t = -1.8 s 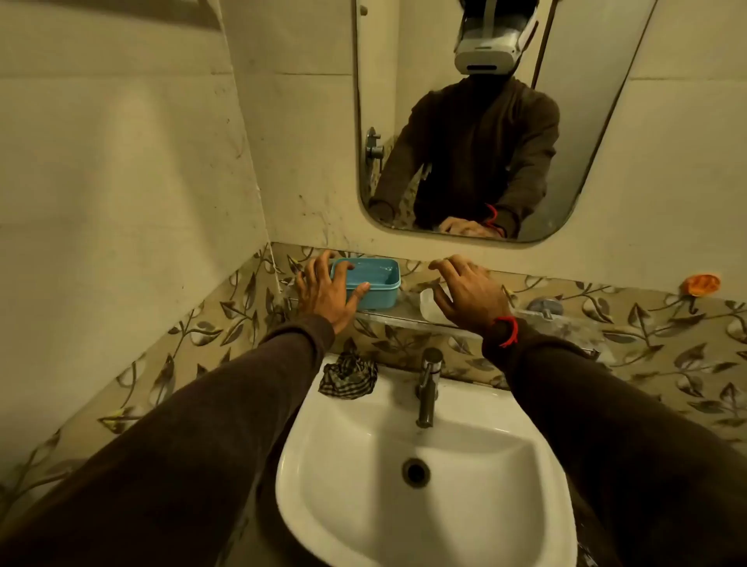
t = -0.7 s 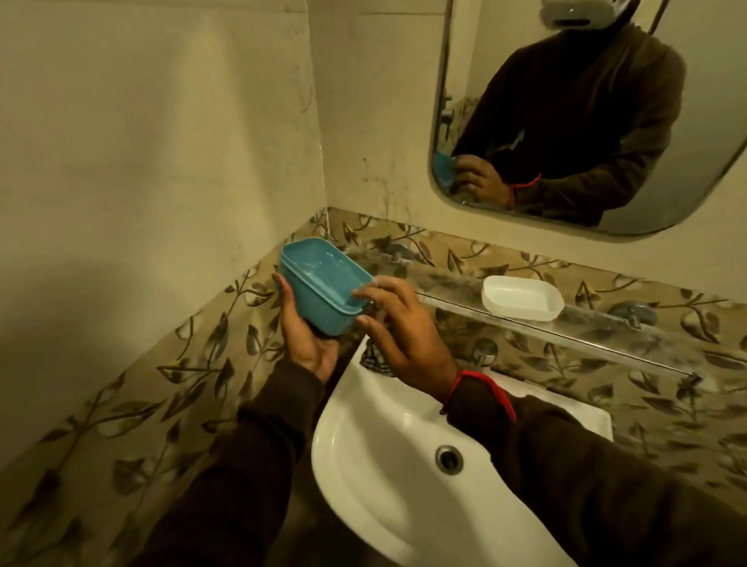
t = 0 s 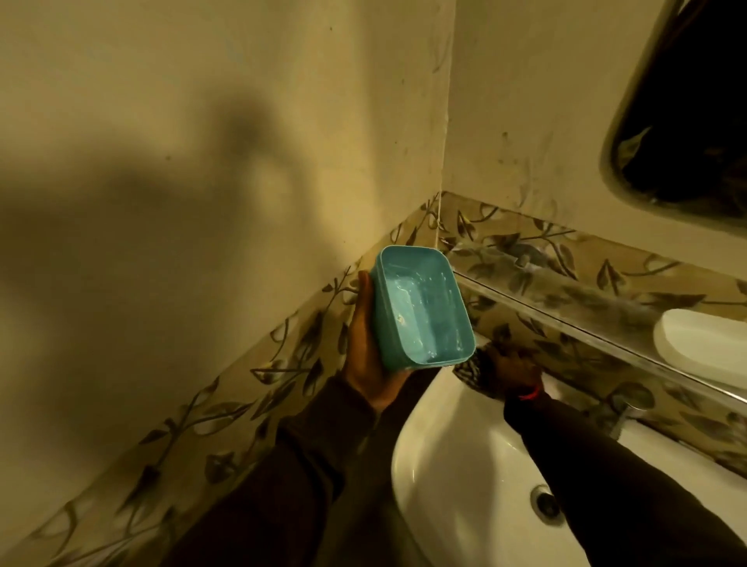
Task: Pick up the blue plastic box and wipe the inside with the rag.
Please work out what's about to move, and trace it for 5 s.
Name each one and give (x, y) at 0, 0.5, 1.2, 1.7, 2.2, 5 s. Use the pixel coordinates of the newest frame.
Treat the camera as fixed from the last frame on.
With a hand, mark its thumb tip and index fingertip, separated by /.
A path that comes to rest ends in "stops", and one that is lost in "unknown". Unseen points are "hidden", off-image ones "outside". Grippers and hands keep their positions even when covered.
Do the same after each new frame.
blue plastic box: (423, 307) (449, 310) (707, 399) (729, 383) outside outside
checkered rag: (476, 372) (537, 351) (730, 418) (740, 418) outside outside
left hand: (372, 288)/(420, 278) (397, 280)/(454, 273) (646, 329)/(724, 340) (669, 314)/outside (744, 288)/outside outside
right hand: (483, 357)/(491, 351) (559, 345)/(567, 311) (702, 369)/(701, 347) (722, 442)/(694, 388) outside outside

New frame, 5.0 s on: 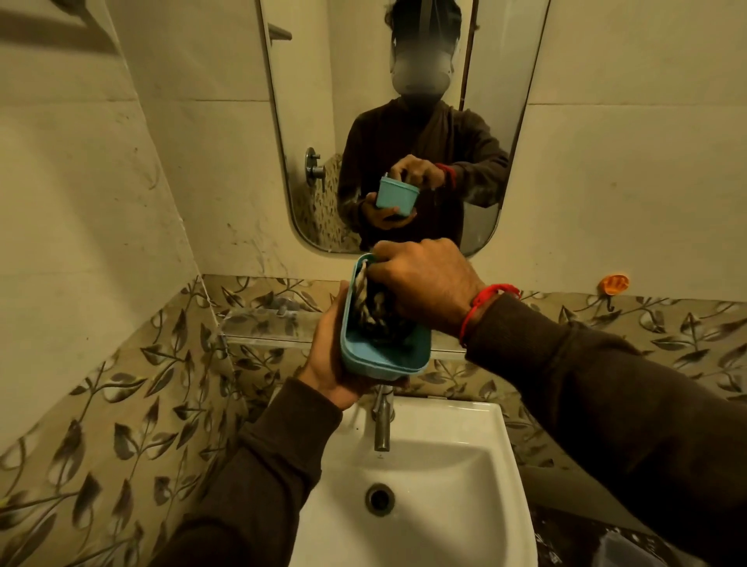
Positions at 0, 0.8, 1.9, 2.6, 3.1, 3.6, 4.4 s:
blue plastic box: (385, 319) (367, 310) (379, 316) (380, 302) (373, 294) (396, 305) (377, 300)
checkered rag: (378, 309) (356, 329) (362, 301) (368, 296) (386, 333) (401, 306) (375, 333)
left hand: (348, 289)/(395, 292) (318, 276)/(367, 271) (331, 292)/(378, 283) (335, 273)/(381, 272) (330, 250)/(364, 255) (347, 265)/(389, 261) (332, 253)/(367, 260)
right hand: (375, 293)/(366, 268) (349, 317)/(347, 320) (365, 301)/(348, 263) (371, 297)/(355, 257) (388, 342)/(370, 307) (405, 305)/(395, 258) (366, 337)/(369, 314)

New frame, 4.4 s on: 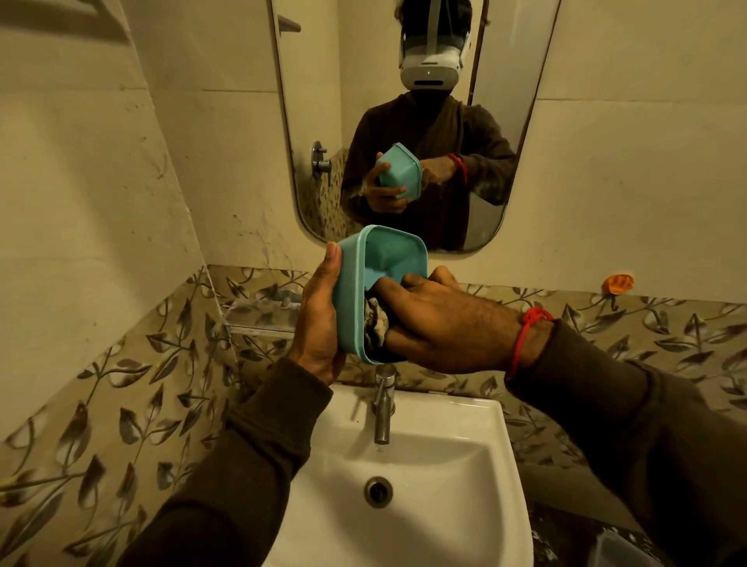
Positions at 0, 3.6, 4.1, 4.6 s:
blue plastic box: (381, 292) hidden (400, 369) (400, 346)
checkered rag: (378, 324) (372, 372) (396, 366) (399, 347)
right hand: (369, 327)/(372, 306) (395, 388)/(367, 363) (394, 348)/(366, 324) (394, 328)/(388, 296)

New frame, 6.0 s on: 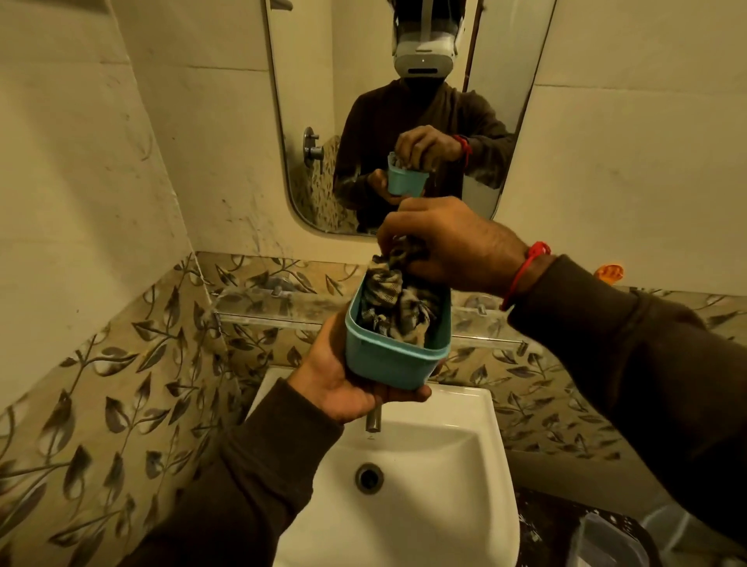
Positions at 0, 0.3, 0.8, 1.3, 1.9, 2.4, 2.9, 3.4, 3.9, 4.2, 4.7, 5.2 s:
blue plastic box: (398, 331) (395, 326) (395, 345) (410, 362) (377, 331) (386, 341) (375, 328) (388, 325) (374, 323) (368, 311) (387, 314) (375, 308)
checkered rag: (398, 297) (394, 294) (397, 315) (406, 355) (411, 251) (380, 304) (363, 329) (391, 330) (374, 345) (360, 318) (387, 320) (421, 199)
left hand: (367, 294)/(424, 321) (368, 293)/(431, 321) (373, 305)/(430, 334) (385, 312)/(435, 337) (360, 303)/(416, 328) (358, 305)/(415, 320) (356, 299)/(409, 313) (352, 277)/(395, 291) (331, 278)/(381, 289) (323, 271)/(379, 280) (334, 270)/(384, 275) (330, 280)/(393, 297)
right hand: (393, 261)/(379, 241) (391, 256)/(375, 240) (383, 294)/(383, 262) (385, 317)/(389, 282) (431, 186)/(429, 161) (376, 293)/(370, 262) (376, 321)/(349, 315) (386, 305)/(371, 276) (386, 350)/(356, 318) (359, 334)/(341, 298) (372, 297)/(355, 260) (416, 201)/(425, 157)

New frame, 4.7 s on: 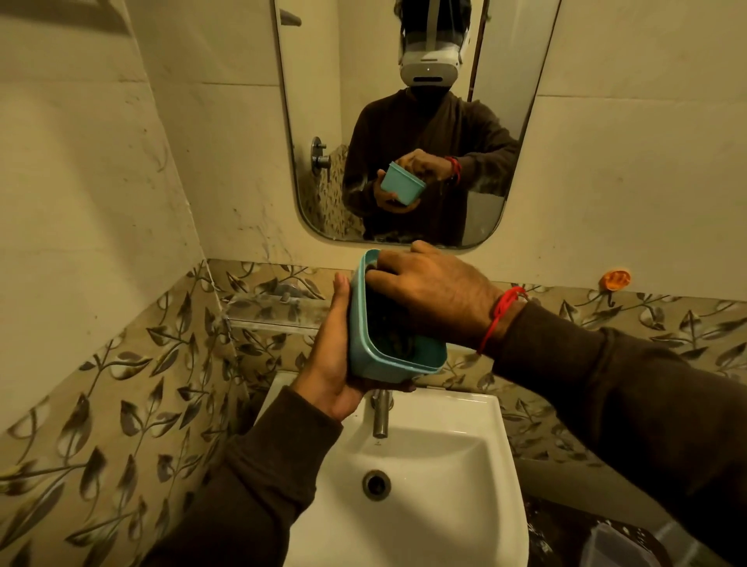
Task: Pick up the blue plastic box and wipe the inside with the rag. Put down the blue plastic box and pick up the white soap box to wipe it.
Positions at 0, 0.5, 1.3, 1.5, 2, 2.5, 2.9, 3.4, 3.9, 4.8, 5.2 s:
blue plastic box: (394, 319) (382, 314) (391, 327) (381, 307) (384, 296) (386, 278) (385, 299) (380, 321) (383, 307) (355, 277) (334, 286)
checkered rag: (394, 325) (426, 208) (403, 318) (395, 336) (408, 343) (392, 263) (392, 315) (389, 334) (386, 314) (392, 217) (428, 215)
left hand: (343, 276)/(391, 282) (338, 287)/(400, 303) (360, 278)/(384, 284) (350, 264)/(372, 272) (342, 248)/(383, 261) (334, 243)/(378, 246) (333, 261)/(378, 266) (339, 281)/(388, 294) (332, 267)/(381, 273) (309, 247)/(338, 246) (311, 277)/(294, 252)
right hand: (379, 303)/(363, 267) (422, 210)/(431, 167) (388, 327)/(380, 293) (383, 344)/(380, 324) (375, 326)/(355, 326) (371, 244)/(368, 234) (361, 286)/(346, 282) (383, 315)/(357, 303) (377, 282)/(374, 265) (422, 189)/(404, 178) (486, 158)/(433, 160)

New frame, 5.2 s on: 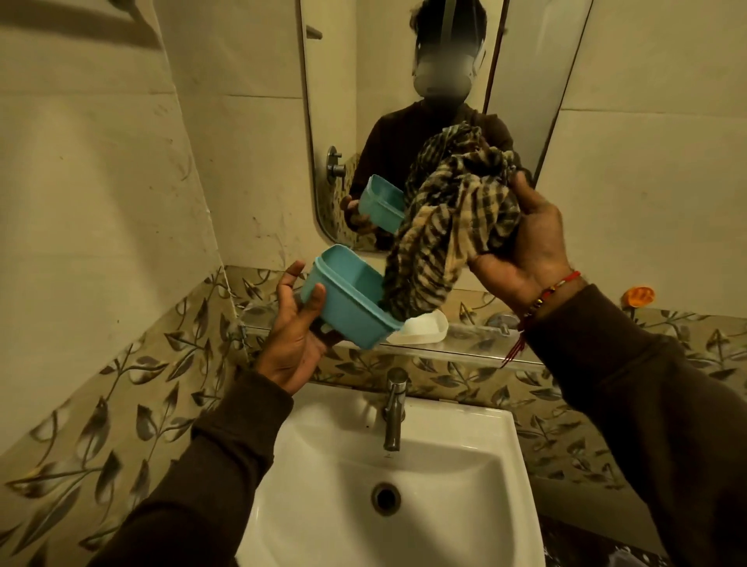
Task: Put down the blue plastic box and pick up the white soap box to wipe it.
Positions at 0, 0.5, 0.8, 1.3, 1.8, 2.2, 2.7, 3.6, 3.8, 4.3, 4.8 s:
blue plastic box: (351, 297) (307, 287) (317, 294) (322, 306) stops
checkered rag: (449, 228) (462, 245) (464, 257) (491, 285) (502, 282) (522, 329) (540, 318) (521, 271) (504, 272) (463, 272) (447, 284)
white soap box: (420, 329) (420, 329) (420, 329) (420, 329) (420, 329) (423, 323) (436, 310) (479, 270) (470, 280) (473, 296) (462, 298)
left hand: (331, 288)/(312, 262) (304, 306)/(280, 274) (292, 323)/(288, 278) (285, 327)/(298, 290) (392, 292)/(388, 284) (402, 312)/(391, 307) (406, 293)/(395, 296) (443, 258)/(467, 268) (433, 259)/(467, 264) (430, 255)/(479, 266) (424, 254)/(466, 267)
right hand: (511, 172)/(456, 173) (474, 184)/(440, 181) (478, 190)/(445, 189) (500, 219)/(471, 213) (514, 221)/(483, 215) (533, 281)/(522, 276) (579, 275)/(541, 271) (528, 239)/(508, 243) (503, 252)/(501, 241) (463, 283)/(473, 249) (444, 307)/(441, 264)

